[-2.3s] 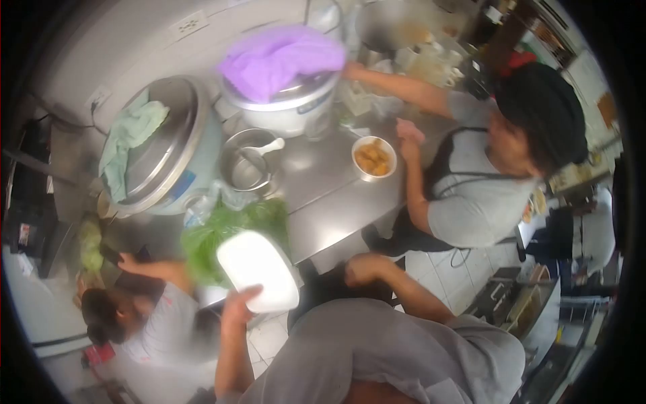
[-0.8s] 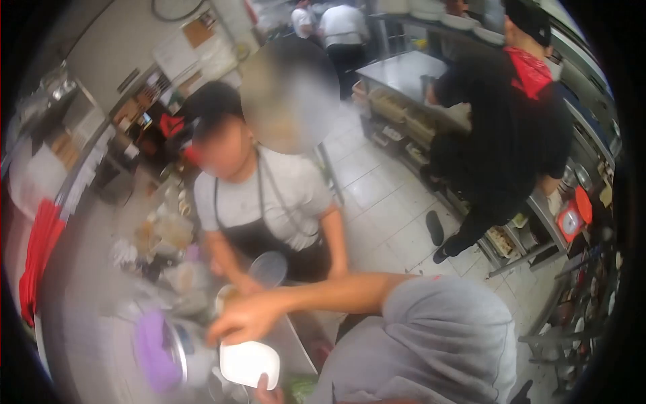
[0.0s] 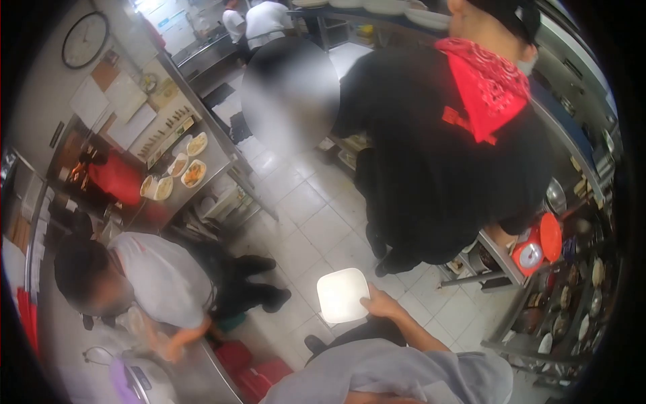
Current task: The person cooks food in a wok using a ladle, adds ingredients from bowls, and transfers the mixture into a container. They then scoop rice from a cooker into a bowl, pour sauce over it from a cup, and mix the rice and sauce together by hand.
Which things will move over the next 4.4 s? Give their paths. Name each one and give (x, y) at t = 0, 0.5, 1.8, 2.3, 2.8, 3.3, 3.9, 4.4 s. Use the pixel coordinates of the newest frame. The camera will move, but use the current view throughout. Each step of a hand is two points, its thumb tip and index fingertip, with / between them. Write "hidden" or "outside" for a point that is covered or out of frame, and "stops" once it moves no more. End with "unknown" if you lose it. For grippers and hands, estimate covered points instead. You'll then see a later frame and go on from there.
white square bowl: (343, 296) (271, 354) (178, 383) (166, 388) (163, 382) (160, 381) (164, 383) (156, 382)
steel rice cooker lid with purple cloth: (127, 384) (127, 384) (124, 391) outside outside outside stops
left hand: (294, 365)/(292, 367) (274, 386)/(272, 381) (117, 393)/(115, 396) unknown
right hand: (360, 301)/(363, 288) (273, 343)/(268, 334) (177, 375)/(175, 371) (165, 384)/(158, 376) (159, 375)/(158, 371) (158, 375)/(153, 369) (163, 376)/(162, 372) (155, 375)/(146, 365)

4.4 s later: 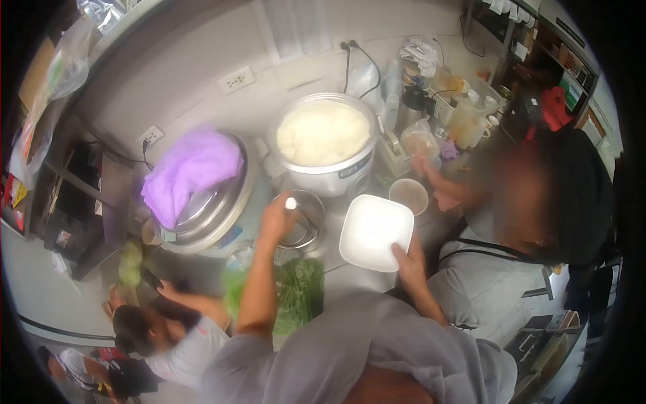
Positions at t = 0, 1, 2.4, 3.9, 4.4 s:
white square bowl: (376, 233) (377, 225) (380, 113) (351, 103) (342, 113)
white rice paddle: (292, 205) (274, 231) (274, 122) (310, 102) (318, 101)
left hand: (297, 211)/(292, 197) (279, 266)/(268, 252) (271, 132)/(267, 135) (305, 117)/(306, 112) (314, 132)/(314, 113)
right hand: (396, 247)/(405, 221) (395, 238)/(397, 227) (381, 133)/(382, 130) (366, 114)/(366, 112) (349, 117)/(343, 116)

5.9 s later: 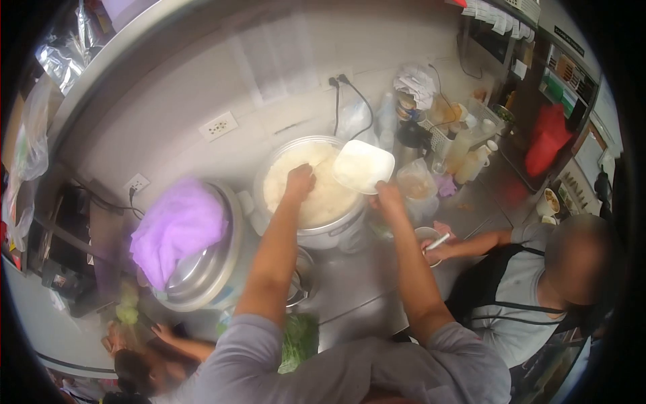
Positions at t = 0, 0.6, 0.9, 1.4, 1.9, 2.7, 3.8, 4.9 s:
white square bowl: (363, 167) (329, 159) (341, 171) (382, 178) (388, 176) (334, 177) (390, 176) (389, 172)
white rice paddle: (314, 162) (316, 164) (281, 153) (313, 156) (337, 164) (286, 151) hidden hidden
left hand: (310, 169)/(314, 170) (305, 184)/(310, 165) (275, 173)/(272, 163) (305, 165)/(307, 161) (327, 174)/(328, 169) (279, 192)/(277, 174) (304, 187)/(301, 181) (331, 181)/(331, 175)
right hand: (378, 184)/(374, 178) (339, 171)/(333, 168) (360, 183)/(355, 178) (400, 196)/(395, 189) (404, 193)/(401, 186) (353, 192)/(348, 187) (402, 194)/(398, 185) (402, 192)/(399, 182)

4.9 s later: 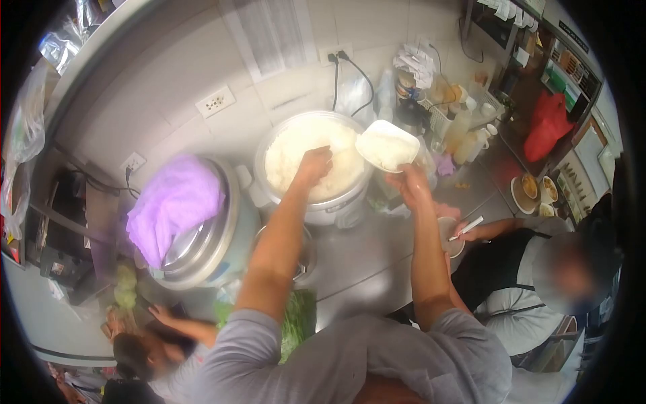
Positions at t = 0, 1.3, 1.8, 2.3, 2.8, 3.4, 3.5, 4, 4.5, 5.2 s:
white square bowl: (388, 146) (327, 202) (357, 243) (380, 264) (375, 245) (261, 303) (248, 323) outside outside outside
steel rice cooker lid with purple cloth: (178, 211) (178, 211) (181, 166) (321, 147) (321, 149) (294, 173) (294, 173) (294, 173) hidden hidden
left hand: (329, 154)/(329, 149) (241, 240)/(231, 226) (157, 166)/(153, 147) (310, 133)/(317, 122) (309, 140)/(314, 119) (225, 318)/(246, 291) (220, 340)/(235, 311) outside outside unknown
right hand: (401, 166)/(398, 157) (355, 220)/(345, 209) (387, 269)/(378, 248) (405, 290)/(397, 263) (403, 269)/(393, 246) (279, 309)/(256, 274) (257, 342)/(225, 315) outside outside unknown

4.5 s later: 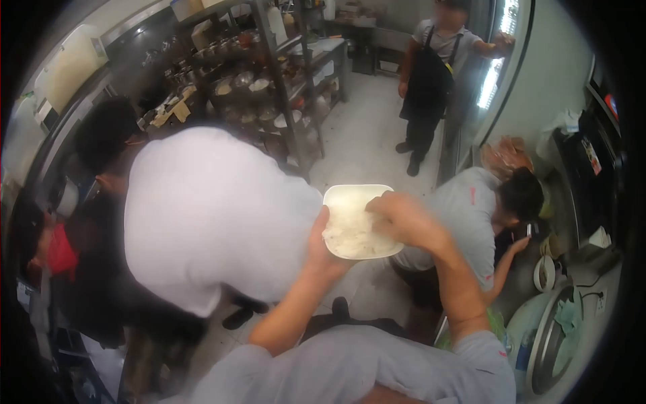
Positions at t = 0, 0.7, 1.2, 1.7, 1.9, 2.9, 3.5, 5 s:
white square bowl: (361, 221) (315, 168) (312, 147) (286, 116) (276, 116) (187, 117) (157, 115) (113, 182)
left hand: (324, 209)/(359, 201) (279, 165)/(297, 158) (282, 147)/(297, 147) (263, 117)/(273, 115) (253, 120)/(261, 118) (176, 122)/(181, 123) (148, 121)/(152, 121) (116, 176)/(115, 186)
right hand: (378, 228)/(371, 210) (310, 146)/(307, 146) (306, 134)/(301, 136) (271, 94)/(273, 101) (257, 96)/(260, 103) (171, 99)/(166, 103) (143, 78)/(141, 78) (97, 223)/(98, 228)

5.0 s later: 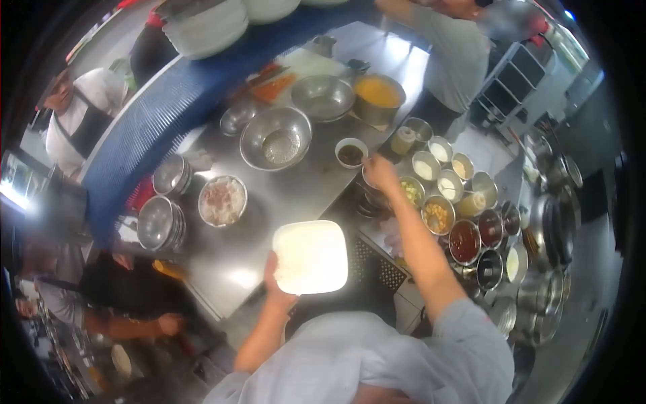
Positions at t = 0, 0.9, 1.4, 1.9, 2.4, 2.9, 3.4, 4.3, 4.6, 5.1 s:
white square bowl: (310, 258) (348, 188) (370, 168) (369, 163) (360, 163) (366, 164) (349, 163) (313, 211) (298, 254) (311, 278)
white cup of brown sauce: (351, 154) (355, 122) (360, 114) (354, 119) (363, 105) (356, 103) (371, 110) (349, 135) (344, 137) (365, 161)
left hand: (270, 253)/(295, 240) (309, 197)/(330, 177) (324, 169)/(350, 145) (322, 164)/(345, 138) (309, 164)/(336, 138) (317, 165)/(343, 138) (304, 170)/(328, 142) (261, 230)/(287, 196) (259, 279)/(276, 241) (303, 297)/(301, 272)
right hand: (364, 161)/(372, 160) (378, 109)/(375, 109) (388, 94)/(377, 88) (383, 99)/(374, 86) (389, 88)/(378, 74) (382, 85)/(374, 75) (394, 93)/(395, 92) (364, 131)/(364, 134) (356, 137)/(360, 140) (338, 285)/(304, 272)

